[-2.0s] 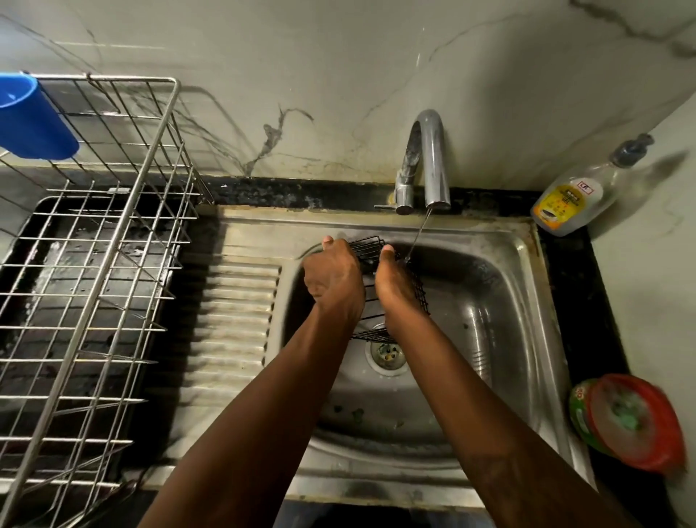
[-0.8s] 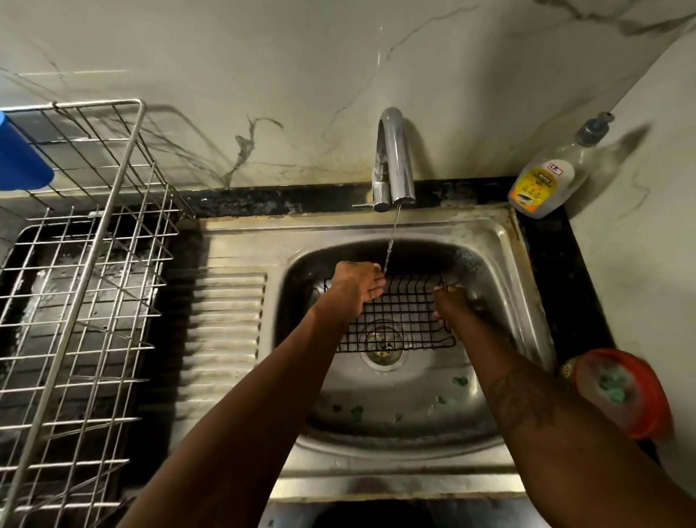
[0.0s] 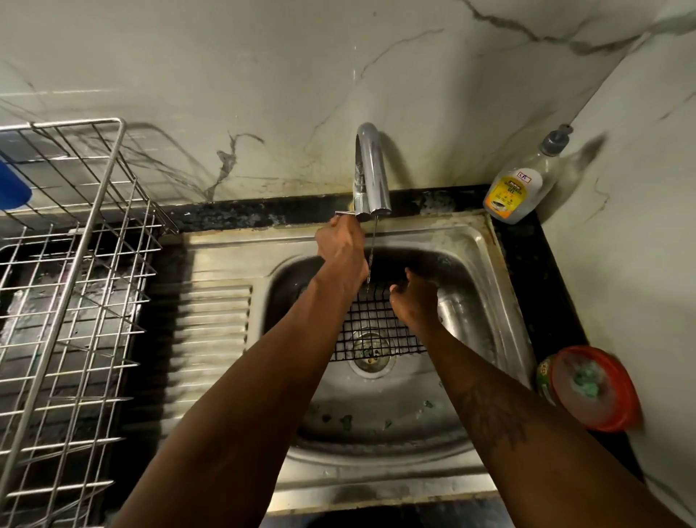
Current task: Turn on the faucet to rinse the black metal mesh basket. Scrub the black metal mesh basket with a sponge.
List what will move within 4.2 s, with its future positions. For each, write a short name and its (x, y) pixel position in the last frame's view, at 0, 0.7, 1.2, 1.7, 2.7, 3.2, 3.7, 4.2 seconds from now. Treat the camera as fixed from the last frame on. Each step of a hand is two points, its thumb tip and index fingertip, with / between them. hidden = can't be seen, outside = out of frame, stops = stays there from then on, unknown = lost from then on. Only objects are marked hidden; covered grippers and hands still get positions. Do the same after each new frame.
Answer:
small green sponge: (587, 381) (587, 381) (587, 381) hidden hidden (543, 323) (416, 309) (365, 290)
left hand: (351, 223)/(356, 223) (386, 256)/(388, 247) (456, 291)/(460, 291) (576, 373)/(570, 360) (568, 383)/(563, 384) (510, 344)/(511, 350) (338, 316)/(339, 325) (313, 314)/(309, 321)
right hand: (395, 286)/(410, 267) (401, 287)/(407, 270) (472, 321)/(471, 296) (592, 380)/(577, 373) (583, 379)/(599, 371) (549, 340)/(543, 323) (411, 310)/(416, 300) (366, 297)/(368, 279)

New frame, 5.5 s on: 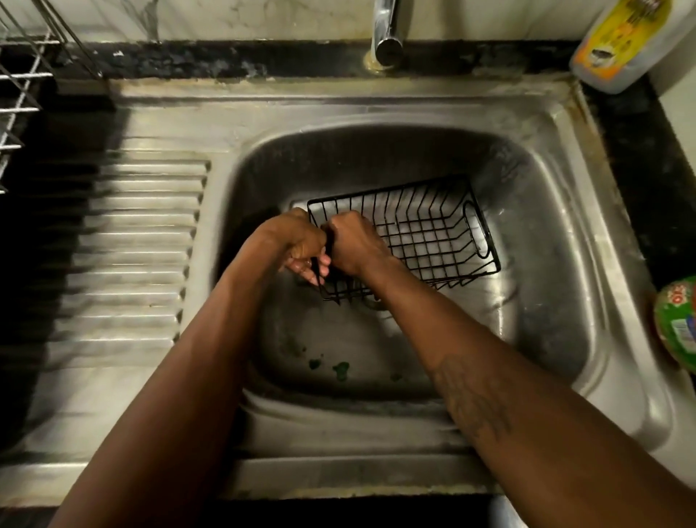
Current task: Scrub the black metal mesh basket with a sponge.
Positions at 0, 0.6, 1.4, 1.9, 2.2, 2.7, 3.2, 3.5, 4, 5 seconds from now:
black metal mesh basket: (402, 238) (399, 240) (399, 232) (398, 231) (399, 231) (398, 231) (392, 237) (394, 235) (390, 234) (388, 235)
small green sponge: hidden hidden hidden hidden (338, 237) (341, 239) (356, 255) (357, 262) (369, 259) (394, 253)
left hand: (320, 249)/(325, 256) (319, 249)/(325, 249) (316, 238)/(318, 242) (313, 240)/(319, 244) (312, 236)/(317, 240) (313, 236)/(317, 241) (311, 233)/(315, 244) (308, 234)/(312, 243) (306, 236)/(310, 247) (300, 236)/(308, 249)
right hand: (332, 243)/(331, 249) (415, 220)/(409, 220) (349, 258)/(345, 258) (332, 268)/(325, 267) (330, 222)/(325, 220) (343, 240)/(338, 238) (364, 263)/(353, 256) (360, 273)/(355, 264) (383, 268)/(373, 268) (400, 237)/(392, 234)

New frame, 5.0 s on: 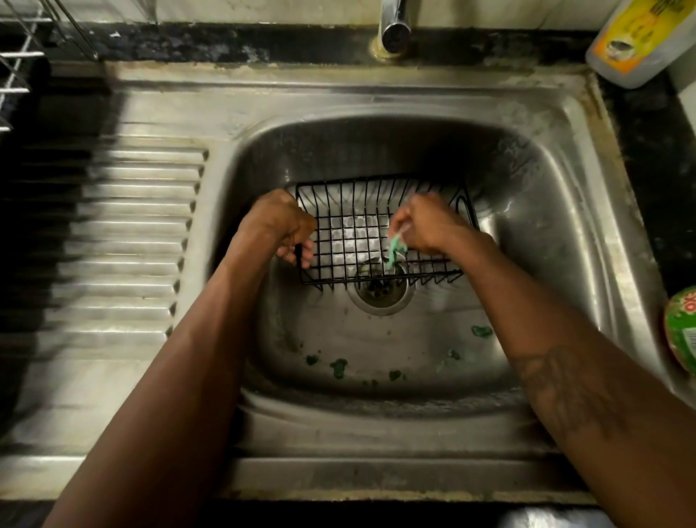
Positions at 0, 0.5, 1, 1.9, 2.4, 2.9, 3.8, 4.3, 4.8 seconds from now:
black metal mesh basket: (389, 231) (388, 229) (389, 229) (393, 226) (398, 230) (412, 234) stops
small green sponge: (396, 249) (407, 217) (416, 229) (332, 273) (426, 252) (396, 228) (338, 182) (412, 184) (424, 179)
left hand: (299, 230)/(307, 243) (300, 229)/(308, 243) (301, 230)/(309, 241) (307, 228)/(315, 245) (314, 230)/(320, 243) (322, 239)/(326, 247) (314, 219)/(320, 219) (304, 226)/(317, 238) (309, 227)/(319, 235)
right hand: (402, 233)/(394, 229) (415, 215)/(405, 210) (427, 206)/(425, 214) (339, 263)/(334, 253) (433, 234)/(435, 219) (350, 224)/(341, 228) (353, 187)/(342, 170) (420, 186)/(409, 170) (339, 199)/(325, 197)

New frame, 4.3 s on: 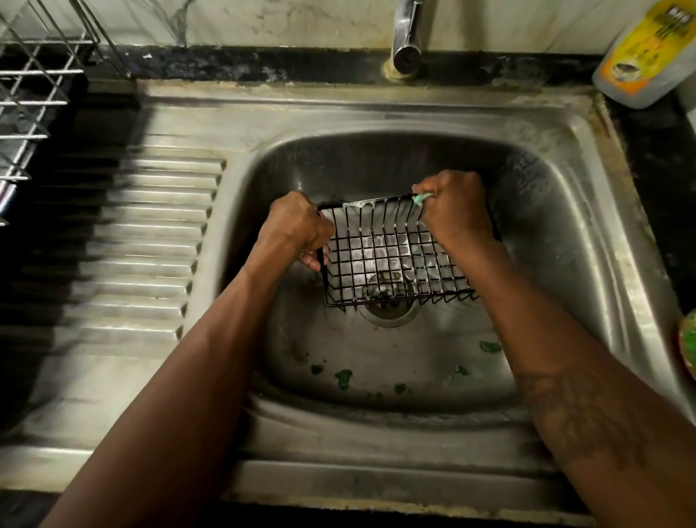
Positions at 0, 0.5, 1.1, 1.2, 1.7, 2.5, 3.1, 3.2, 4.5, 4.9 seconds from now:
small green sponge: (421, 198) (433, 194) (448, 188) (390, 198) (443, 188) hidden hidden hidden (395, 196) (420, 188)
left hand: (314, 236)/(326, 248) (319, 237)/(328, 246) (311, 238)/(321, 252) (312, 238)/(324, 253) (315, 232)/(322, 244) (322, 237)/(331, 247) (319, 238)/(325, 253) (323, 238)/(329, 255) (314, 238)/(325, 208) (315, 238)/(324, 210)
right hand: (429, 200)/(418, 185) (349, 211)/(336, 209) (453, 187)/(439, 180) (409, 196)/(391, 190) (458, 188)/(445, 175) (345, 237)/(343, 241) (338, 230)/(335, 231) (350, 235)/(342, 236) (407, 203)/(400, 201) (430, 198)/(422, 197)

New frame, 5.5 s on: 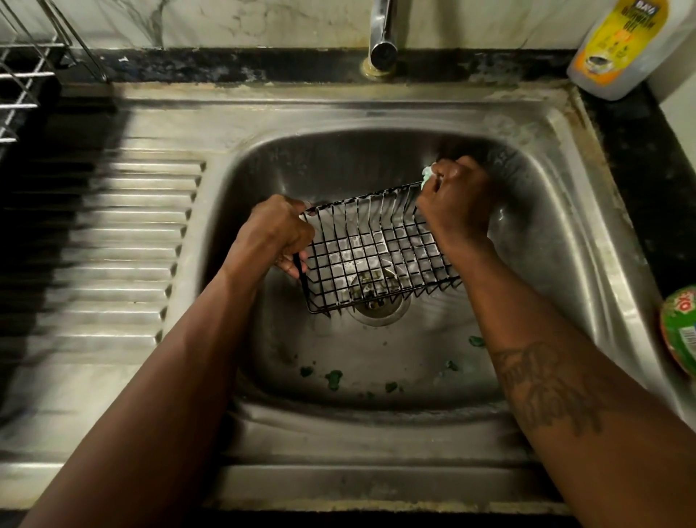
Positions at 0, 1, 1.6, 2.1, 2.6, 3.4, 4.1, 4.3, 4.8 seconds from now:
black metal mesh basket: (389, 246) (387, 248) (365, 283) (386, 275) (397, 277) (396, 275) (397, 274) (398, 272) (389, 269)
small green sponge: (427, 175) (421, 192) (350, 217) (351, 187) (387, 183) (380, 192) (362, 203) (365, 199) (372, 188)
left hand: (297, 237)/(310, 215) (298, 234)/(307, 230) (335, 224)/(330, 222) (323, 231)/(322, 246) (325, 240)/(322, 243) (332, 246)/(325, 244) (330, 243)/(320, 244) (329, 237)/(320, 243) (323, 246)/(314, 242)
right hand: (441, 178)/(437, 173) (427, 206)/(423, 199) (360, 218)/(352, 212) (363, 192)/(358, 184) (389, 197)/(384, 184) (392, 193)/(390, 186) (378, 215)/(366, 213) (347, 222)/(343, 231) (368, 189)/(368, 186)

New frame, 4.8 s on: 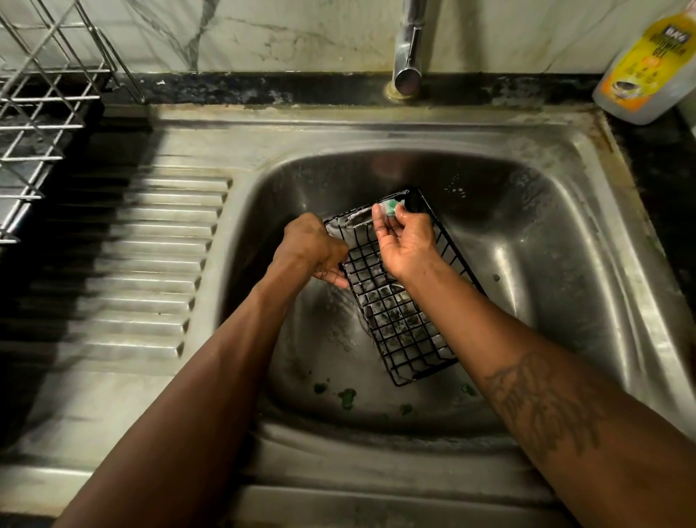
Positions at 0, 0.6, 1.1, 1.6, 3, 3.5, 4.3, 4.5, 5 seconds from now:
black metal mesh basket: (407, 287) (409, 288) (410, 288) (414, 288) (415, 292) (421, 277) (428, 262) stops
small green sponge: (391, 207) (372, 220) (385, 225) hidden (394, 197) (345, 219) (341, 210) (372, 213) (356, 216)
left hand: (340, 263)/(332, 258) (342, 259)/(331, 258) (340, 261)/(332, 261) (345, 256)/(338, 259) (338, 258)/(330, 260) (339, 246)/(328, 251) (341, 273)/(340, 267) (340, 270)/(339, 226) (339, 273)/(339, 232)
right hand: (387, 207)/(388, 205) (375, 225)/(373, 222) (386, 233)/(389, 224) (375, 226)/(384, 224) (394, 206)/(395, 189) (346, 231)/(343, 226) (347, 214)/(343, 217) (383, 219)/(374, 213) (372, 219)/(372, 222)

